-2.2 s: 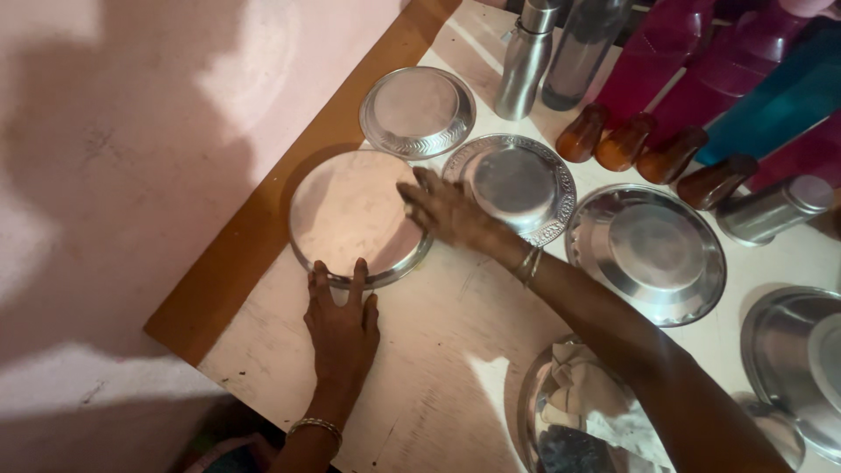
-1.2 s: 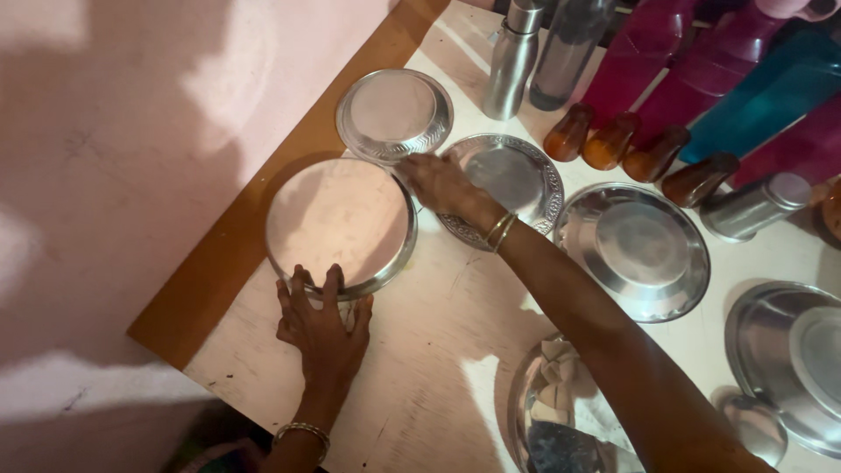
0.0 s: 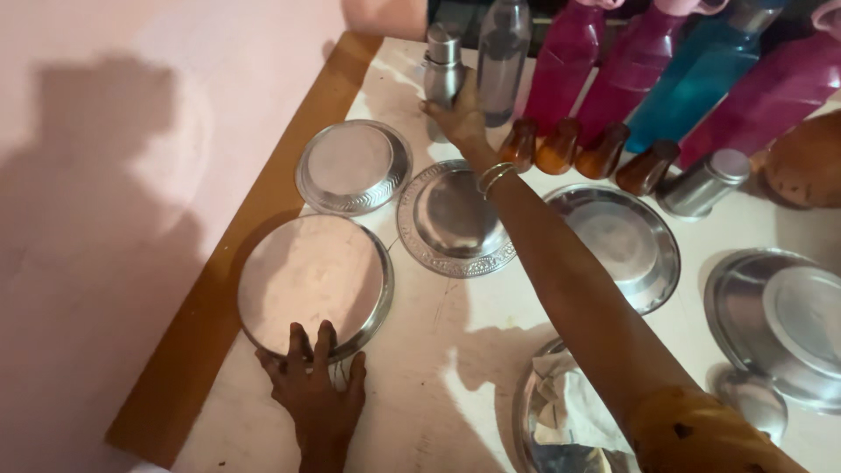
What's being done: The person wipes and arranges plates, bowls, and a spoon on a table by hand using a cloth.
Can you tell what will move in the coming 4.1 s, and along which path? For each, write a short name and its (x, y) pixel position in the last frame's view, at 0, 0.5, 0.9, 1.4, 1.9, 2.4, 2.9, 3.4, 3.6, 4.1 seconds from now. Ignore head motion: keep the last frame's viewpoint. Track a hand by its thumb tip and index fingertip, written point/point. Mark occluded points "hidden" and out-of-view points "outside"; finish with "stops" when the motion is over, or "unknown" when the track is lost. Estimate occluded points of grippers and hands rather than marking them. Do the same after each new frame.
large flat steel plate: (315, 288) (331, 282) (333, 281) (342, 275) (339, 270) (340, 277) (342, 275) (343, 271) (342, 280) (333, 291)
steel water bottle: (443, 79) (438, 87) (446, 103) stops
mirror-finish flat steel plate: (598, 418) (598, 418) (598, 418) (598, 418) (598, 418) (598, 418) (598, 418) (598, 418) (600, 443) (497, 385)
off-white cloth: (574, 410) (574, 410) (574, 410) (574, 410) (556, 404) (692, 355) (748, 454) outside outside outside
left hand: (361, 360)/(327, 327) (361, 359)/(339, 324) (358, 359)/(333, 324) (367, 356)/(328, 319) (365, 352)/(334, 316) (370, 357)/(347, 321) (365, 354)/(349, 318) (361, 351)/(351, 313) (358, 358)/(347, 318) (353, 362)/(342, 332)
right hand: (421, 104)/(454, 71) (434, 125)/(457, 94) (460, 274)/(455, 221) (543, 305)/(542, 255) outside/(541, 399) (694, 310)/(672, 288) (687, 400)/(691, 390) outside/(792, 450) outside/(686, 446) outside/(524, 405)

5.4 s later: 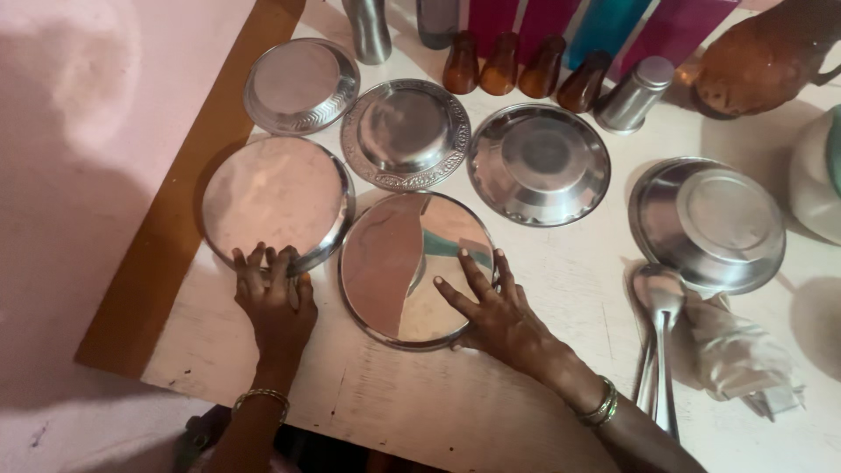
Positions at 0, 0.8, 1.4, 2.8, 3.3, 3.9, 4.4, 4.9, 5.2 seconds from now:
mirror-finish flat steel plate: (419, 269) (425, 267) (422, 269) (408, 259) stops
left hand: (302, 279)/(288, 251) (306, 272)/(288, 242) (328, 281)/(303, 240) (276, 266)/(258, 261) (500, 203)/(505, 162) (495, 212)/(494, 161) (495, 208)/(490, 164) (496, 205)/(481, 168) (487, 206)/(467, 159)
right hand: (453, 352)/(434, 277) (455, 345)/(451, 270) (395, 170)/(380, 137) (419, 345)/(397, 311) (424, 348)/(412, 333) (518, 201)/(532, 135) (518, 210)/(536, 150) (524, 210)/(538, 148) (499, 176)/(492, 139)

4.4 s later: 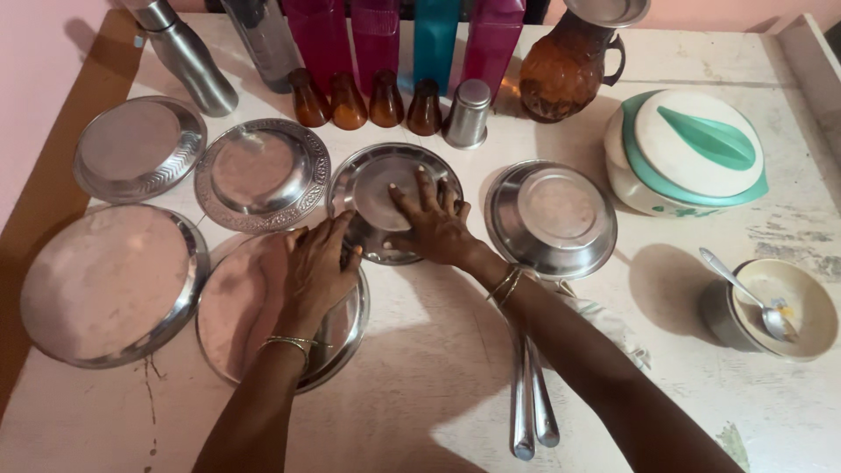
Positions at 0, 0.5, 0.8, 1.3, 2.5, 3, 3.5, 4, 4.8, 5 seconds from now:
off-white cloth: (607, 328) (607, 328) (607, 328) (607, 328) (607, 328) (607, 328) (607, 328) (607, 328) (675, 312) (676, 302)
wide steel bowl: (552, 219) (552, 219) (552, 219) (552, 219) (541, 210) (527, 209) (536, 207) stops
left hand: (358, 249)/(345, 207) (358, 245)/(338, 213) (351, 248)/(322, 207) (350, 248)/(327, 208) (356, 248)/(338, 223) (356, 247)/(337, 223) (356, 248)/(339, 224) (356, 249)/(339, 223) (358, 249)/(344, 225) (359, 250)/(346, 228)
right hand: (383, 245)/(388, 186) (386, 244)/(389, 185) (353, 218)/(341, 184) (339, 217)/(329, 191) (513, 244)/(533, 183) (505, 246)/(514, 190) (529, 239)/(530, 199) (525, 235)/(526, 197) (652, 319)/(628, 274) (629, 316)/(610, 306)

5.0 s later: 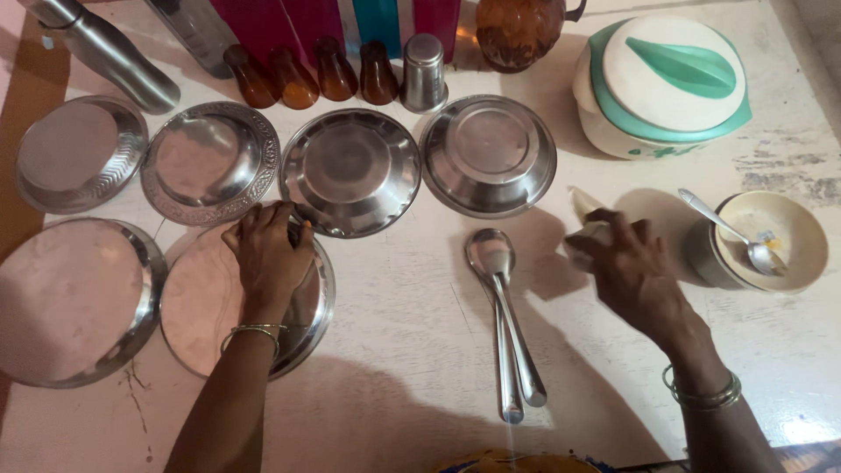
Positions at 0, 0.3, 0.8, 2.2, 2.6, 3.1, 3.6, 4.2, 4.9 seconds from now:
off-white cloth: (594, 239) (574, 296) stops
steel serving spoons: (506, 322) (508, 321) (499, 294) (586, 163) (573, 143) (565, 146) (570, 151) (561, 155) (563, 150)
right hand: (590, 256)/(572, 248) (500, 333)/(517, 294) (481, 303)/(490, 282) (580, 170)/(574, 124) (573, 153)/(568, 108) (560, 141)/(560, 106) (568, 142)/(569, 114) (562, 139)/(577, 113) (563, 153)/(570, 115)

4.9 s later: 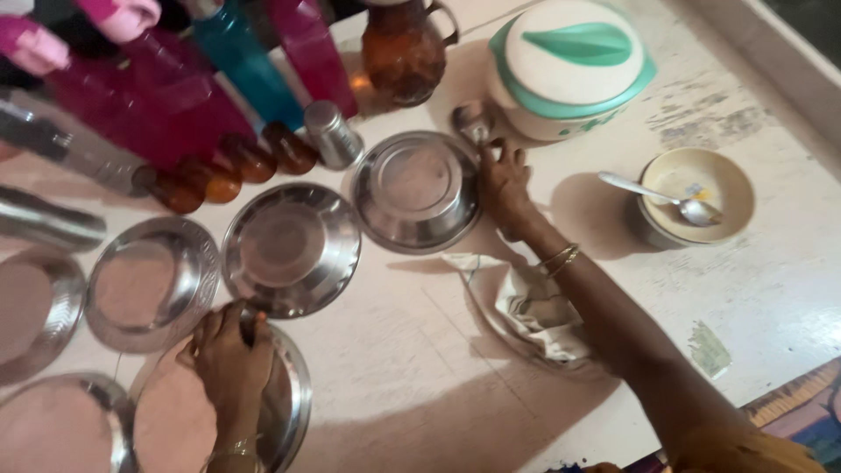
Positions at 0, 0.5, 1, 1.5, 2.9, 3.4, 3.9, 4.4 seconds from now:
off-white cloth: (526, 310) (507, 318) (375, 369) (377, 361) (413, 326) (437, 143) (399, 197) (445, 151)
left hand: (261, 322)/(242, 307) (258, 324)/(242, 310) (251, 327)/(246, 319) (243, 325)/(231, 319) (431, 242)/(374, 191) (433, 251)/(382, 197) (430, 258)/(376, 195) (435, 251)/(391, 194)
right hand: (484, 177)/(479, 141) (519, 376)/(482, 311) (411, 392)/(381, 380) (403, 390)/(364, 374) (406, 339)/(408, 323) (414, 161)/(425, 129) (397, 223)/(377, 195) (428, 155)/(421, 134)

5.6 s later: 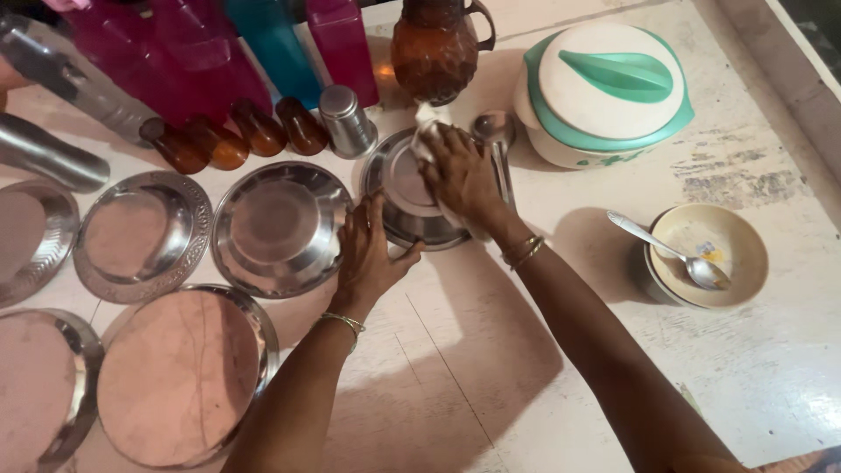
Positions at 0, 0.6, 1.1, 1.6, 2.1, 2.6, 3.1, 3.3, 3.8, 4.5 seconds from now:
off-white cloth: (443, 160) (450, 168) (452, 176) (448, 170) (453, 169) (460, 176) (460, 156) (460, 156) (446, 279) (374, 210)
wide steel bowl: (426, 188) (429, 186) (421, 199) (410, 197) (418, 207) (426, 210) (419, 203) (415, 191) (405, 216) (415, 214)
left hand: (422, 247)/(378, 189) (418, 243)/(374, 189) (391, 217)/(363, 190) (424, 264)/(366, 184) (421, 272)/(362, 193) (417, 274)/(360, 200) (416, 276)/(357, 195) (416, 271)/(342, 193) (304, 240)/(351, 214) (339, 232)/(359, 214)
right hand: (422, 162)/(422, 132) (425, 161)/(429, 127) (424, 156)/(432, 137) (421, 149)/(418, 136) (425, 139)/(413, 126) (431, 147)/(429, 140) (411, 120)/(423, 107) (392, 120)/(393, 84) (400, 283)/(377, 272) (398, 269)/(349, 238)

